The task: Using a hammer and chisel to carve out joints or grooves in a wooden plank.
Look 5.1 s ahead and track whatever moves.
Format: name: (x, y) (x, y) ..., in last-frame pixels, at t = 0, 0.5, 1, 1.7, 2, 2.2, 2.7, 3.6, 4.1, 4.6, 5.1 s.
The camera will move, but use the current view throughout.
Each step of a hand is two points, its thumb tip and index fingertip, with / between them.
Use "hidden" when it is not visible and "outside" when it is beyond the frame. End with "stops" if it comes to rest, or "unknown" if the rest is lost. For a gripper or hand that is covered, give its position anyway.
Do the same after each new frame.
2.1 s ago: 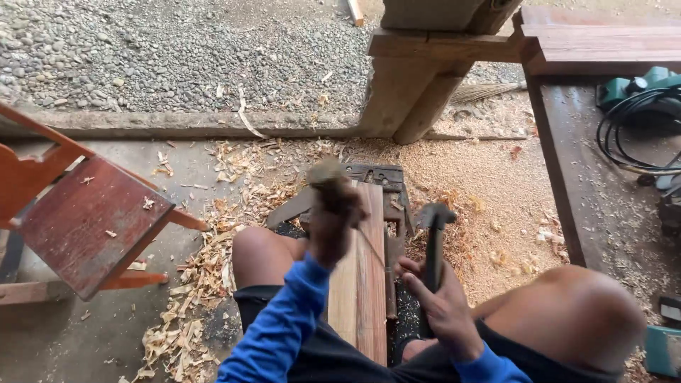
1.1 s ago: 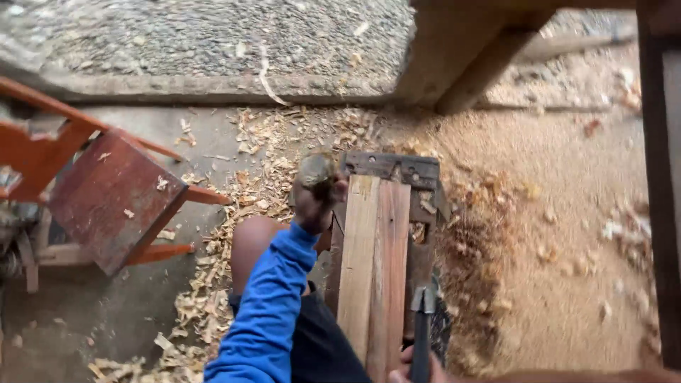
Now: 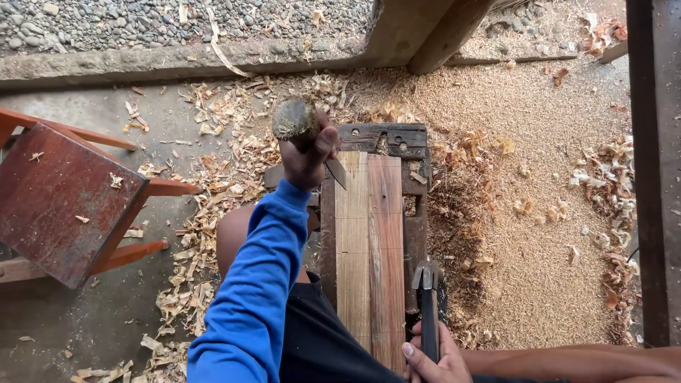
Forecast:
claw hammer: (428, 309) (428, 313) (427, 315) outside (447, 164) outside (483, 309) (454, 314) (451, 316) (444, 314) (448, 310)
wide chisel with wooden handle: (311, 140) (313, 144) (343, 159) (368, 166) (365, 156) (366, 160) (328, 138) (328, 169) (347, 156) (350, 173) (343, 176)
left hand: (330, 133)/(327, 128) (332, 132)/(328, 130) (372, 158)/(352, 136) (383, 172)/(382, 162) (390, 168)/(380, 155) (388, 169)/(386, 151) (360, 149)/(350, 145) (359, 167)/(354, 169) (375, 161)/(370, 157) (382, 181)/(373, 168) (371, 180)/(343, 156)
right hand: (406, 343)/(417, 328) (409, 349)/(417, 332) (407, 348)/(416, 328) (589, 257)/(553, 246) (440, 229)/(455, 221) (494, 240)/(496, 224) (466, 338)/(459, 336) (442, 344)/(436, 343) (438, 345)/(436, 350) (433, 343)/(430, 343) (437, 338)/(434, 338)

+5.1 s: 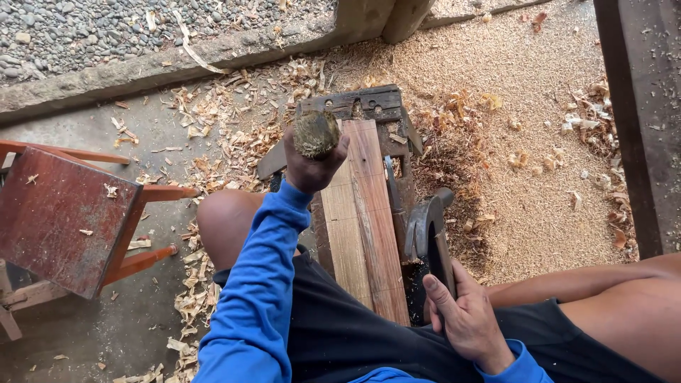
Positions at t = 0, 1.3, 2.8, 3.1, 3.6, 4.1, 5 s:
claw hammer: (436, 253) (376, 169) (438, 269) (436, 269) (438, 266) (668, 196) (436, 266)
wide chisel with wooden handle: (317, 144) (339, 146) (294, 166) (299, 160) (331, 172) (337, 166) (306, 105)
left hand: (345, 144)/(313, 123) (361, 143)/(354, 127) (323, 158)/(315, 159) (329, 155)/(321, 153) (356, 180)/(341, 160) (358, 173)/(353, 162) (325, 113)/(323, 108)
right hand: (428, 280)/(428, 283) (379, 215)/(402, 207) (430, 295)/(425, 296) (428, 295)/(423, 293) (429, 291)/(427, 294) (476, 218)/(450, 201) (430, 298)/(431, 304)

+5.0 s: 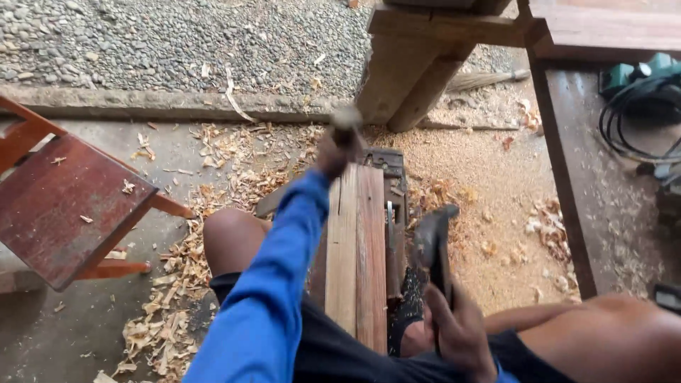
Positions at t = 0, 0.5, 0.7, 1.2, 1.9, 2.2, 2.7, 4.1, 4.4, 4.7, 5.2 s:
claw hammer: (437, 266) (436, 286) (435, 283) (433, 281) (432, 279) (461, 241) (437, 177) (438, 291) (436, 290) stops
wide chisel with wooden handle: (344, 132) (334, 190) (332, 185) (334, 178) (354, 194) (359, 194) (361, 188) (330, 204) stops
left hand: (358, 140)/(356, 138) (360, 190)/(353, 187) (356, 184)/(349, 184) (359, 178)/(353, 176) (374, 197)/(370, 186) (376, 201)/(372, 190) (375, 194)/(374, 182) (356, 205)/(350, 204) stops
right hand: (431, 292)/(429, 302) (434, 306)/(426, 318) (431, 305)/(423, 315) (428, 303)/(422, 315) (425, 299)/(421, 308) (459, 273)/(450, 270) (435, 221)/(437, 221) (433, 311)/(425, 323) (431, 310)/(424, 323) (428, 311)/(422, 323) (425, 310)/(418, 319)

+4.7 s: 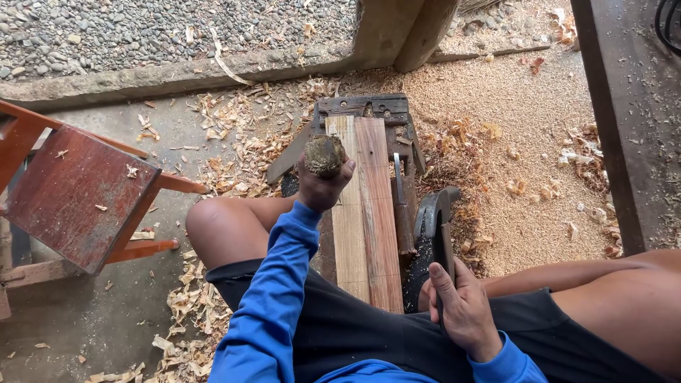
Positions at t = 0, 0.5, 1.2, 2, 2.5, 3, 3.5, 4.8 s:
claw hammer: (442, 245) (439, 244) (465, 213) (457, 244) (440, 241) (440, 241) (438, 240) (409, 185)
wide chisel with wooden handle: (326, 165) (327, 165) (347, 171) (348, 171) (336, 174) (335, 169) (333, 167) (356, 166)
left hand: (353, 164)/(345, 161) (353, 163)/(345, 160) (369, 174)/(366, 167) (369, 174)/(365, 154) (362, 174)/(355, 169) (360, 169)/(345, 157) (358, 167)/(345, 155) (378, 165)/(373, 149)
right hand: (436, 267)/(431, 279) (433, 266)/(427, 276) (458, 249)/(450, 251) (446, 263)/(446, 276) (433, 267)/(436, 280) (433, 266)/(435, 280) (431, 265)/(434, 281) (409, 222)/(425, 217)

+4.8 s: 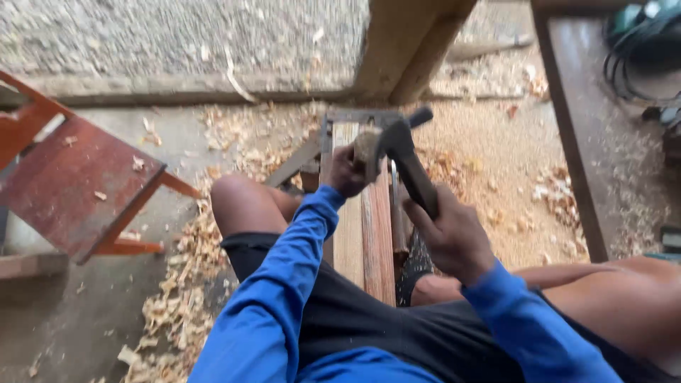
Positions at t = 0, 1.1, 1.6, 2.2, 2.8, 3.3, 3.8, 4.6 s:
claw hammer: (411, 170) hidden hidden (607, 215) (625, 239) (661, 252) (563, 233) (424, 207)
wide chisel with wooden handle: (364, 154) (404, 160) (397, 136) (390, 147) stops
narrow chisel with wooden handle: (397, 218) (397, 218) (397, 218) (396, 191) (411, 151) (394, 184) (296, 76) (291, 75)
left hand: (381, 160)/(377, 146) (427, 194)/(433, 195) (410, 182)/(410, 177) (387, 244)/(403, 214) (406, 212)/(401, 192) (408, 204)/(408, 198) (358, 118)/(355, 121) (356, 130)/(353, 123)

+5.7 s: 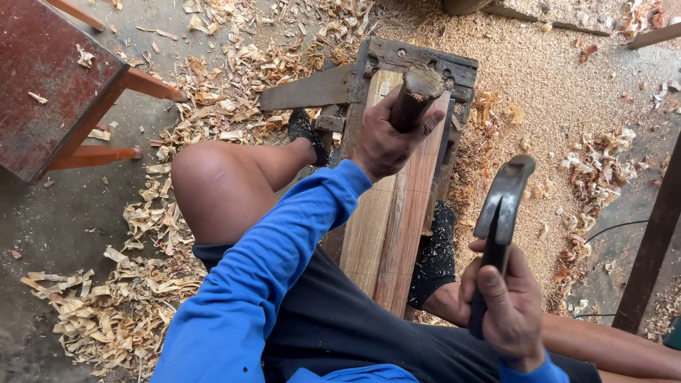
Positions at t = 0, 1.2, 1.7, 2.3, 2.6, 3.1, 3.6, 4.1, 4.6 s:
claw hammer: (495, 250) outside (521, 158) (500, 263) (502, 261) outside outside outside (575, 201)
narrow chisel with wooden handle: (404, 119) (387, 126) (411, 148) (401, 122) (405, 125) (402, 120) (390, 121) (387, 122) (408, 145)
left hand: (442, 120)/(433, 97) (421, 108)/(409, 102) (431, 163)/(425, 152) (444, 124)/(423, 130) (445, 124)/(425, 129) (439, 123)/(427, 120) (427, 103)/(416, 112) (423, 99)/(409, 110) (434, 166)/(412, 169)
right hand: (496, 272)/(481, 243) (529, 30)/(536, 51) (505, 170)/(508, 181) (487, 277)/(483, 272) (489, 274)/(483, 262) (421, 286)/(416, 284) (459, 110)/(473, 117) (529, 17)/(502, 18) (553, 217)/(551, 203)

